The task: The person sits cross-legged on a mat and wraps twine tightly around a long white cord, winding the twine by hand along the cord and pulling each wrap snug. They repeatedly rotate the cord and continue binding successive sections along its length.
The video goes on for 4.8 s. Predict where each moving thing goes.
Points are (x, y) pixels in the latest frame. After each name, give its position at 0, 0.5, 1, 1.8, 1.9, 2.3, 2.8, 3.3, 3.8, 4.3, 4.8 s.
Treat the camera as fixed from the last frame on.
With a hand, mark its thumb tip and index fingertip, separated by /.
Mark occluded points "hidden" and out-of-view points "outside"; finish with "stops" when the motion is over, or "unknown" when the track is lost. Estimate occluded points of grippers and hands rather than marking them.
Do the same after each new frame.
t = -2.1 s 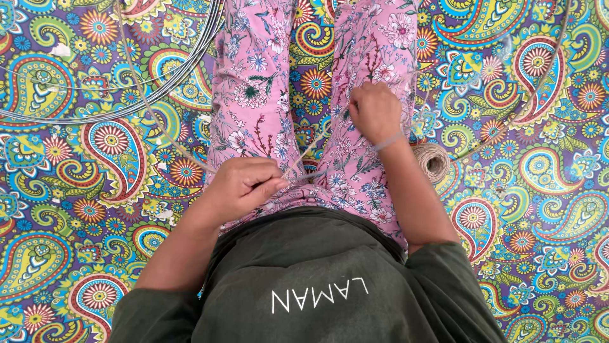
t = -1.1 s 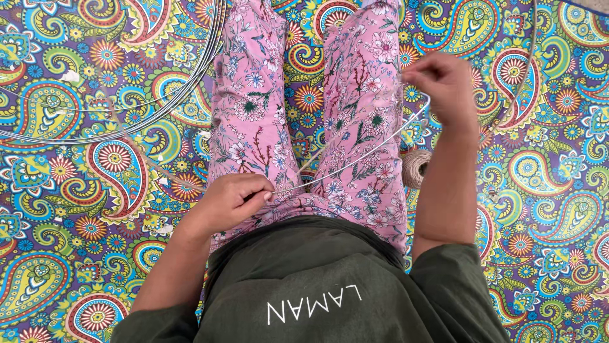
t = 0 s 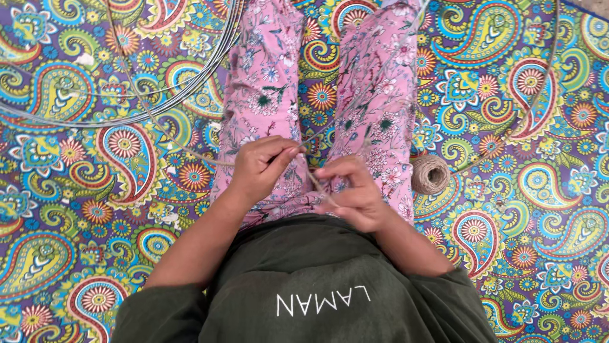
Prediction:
long white cord partly wrapped in twine: (301, 145) (310, 155) (319, 155) (280, 180) (281, 178) (300, 159) (305, 164) (279, 186) (281, 175) (284, 160) (289, 171)
strand of brown jute twine: (319, 186) (319, 165) (345, 145) (348, 126) (336, 129) (333, 158) (342, 164) (348, 154) (359, 165) (355, 178) (328, 167)
left hand: (296, 151)/(301, 149) (299, 145)/(306, 137) (313, 153)/(316, 147) (274, 183)/(273, 182) (276, 182)/(276, 181) (296, 165)/(294, 163) (301, 168)/(302, 164) (272, 188)/(272, 185) (277, 179)/(275, 176) (277, 166)/(279, 163) (281, 176)/(282, 173)
right hand: (339, 206)/(326, 205) (316, 168)/(318, 164) (319, 175)/(321, 170) (403, 67)/(404, 78) (376, 96)/(380, 100) (338, 166)/(324, 145) (295, 206)/(303, 203) (395, 125)/(396, 120) (412, 153)/(408, 152) (366, 201)/(364, 196) (336, 163)/(333, 159)

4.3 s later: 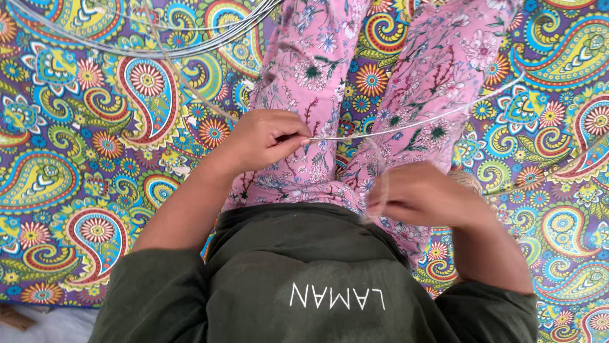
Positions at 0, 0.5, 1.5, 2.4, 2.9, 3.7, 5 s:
long white cord partly wrapped in twine: (312, 139) (315, 153) (361, 150) (352, 146) (367, 146) (356, 147) (370, 156)
strand of brown jute twine: (381, 176) (351, 153) (416, 107) (410, 129) (422, 120) stops
left hand: (303, 144)/(305, 141) (306, 156)/(308, 153) (352, 153)/(359, 146) (338, 141)/(346, 121) (359, 146)/(363, 129) (349, 152)/(334, 147) (363, 162)/(358, 155)
right hand: (385, 203)/(384, 197) (360, 151)/(358, 147) (361, 161)/(358, 130) (360, 147)/(357, 142) (389, 146)/(383, 143) (385, 156)/(379, 150) (379, 160)/(382, 153)

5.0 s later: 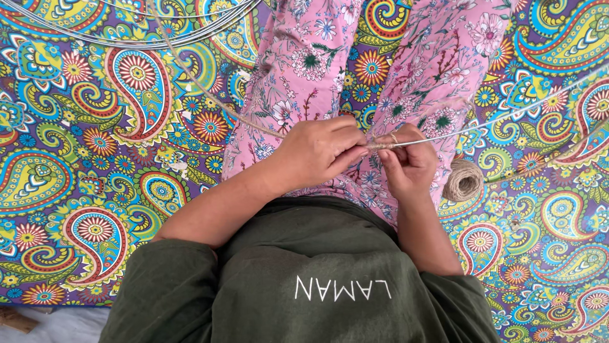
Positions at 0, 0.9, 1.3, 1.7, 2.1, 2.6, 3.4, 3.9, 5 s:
long white cord partly wrapped in twine: (371, 147) (366, 152) (370, 163) (371, 168) (368, 162) (367, 160) stops
left hand: (365, 153)/(360, 147) (361, 158)/(351, 152) (367, 171)/(352, 166) (366, 171)/(353, 171) (364, 166)/(352, 167) (361, 166)/(348, 165) (364, 168)/(351, 164) (355, 166)/(346, 165) (361, 168)/(344, 166)
right hand: (381, 151)/(383, 143) (379, 157)/(384, 145) (371, 168)/(375, 157) (374, 174)/(378, 162) (373, 167)/(375, 158) (374, 164)/(375, 154) (377, 163)/(375, 152) (368, 164)/(370, 154) (368, 156)/(371, 149)

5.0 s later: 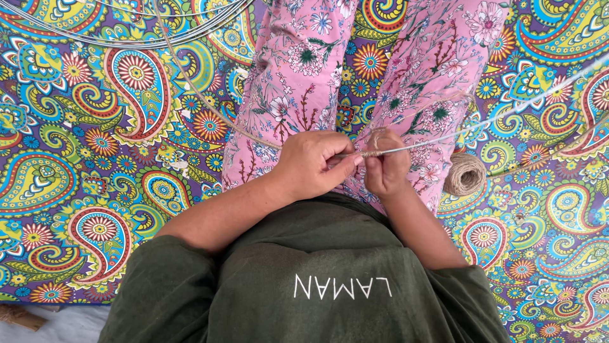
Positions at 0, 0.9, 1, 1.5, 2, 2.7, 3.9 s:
long white cord partly wrapped in twine: (364, 153) (380, 148) (383, 145) (376, 144) (368, 151) (364, 144) (352, 156)
strand of brown jute twine: (428, 103) (453, 93) (470, 102) (539, 51) (500, 68) (454, 102) (424, 119)
left hand: (361, 164)/(344, 161) (450, 121)/(442, 123) (472, 112)/(451, 134) (537, 54)/(520, 84) (562, 11)/(537, 53) (362, 149)/(354, 151) (344, 169)/(346, 156)
right hand: (368, 152)/(371, 144) (384, 135)/(379, 124) (383, 131)/(377, 125) (364, 130)/(366, 121) (372, 136)/(365, 132) (416, 139)/(392, 139) (366, 150)/(372, 152)

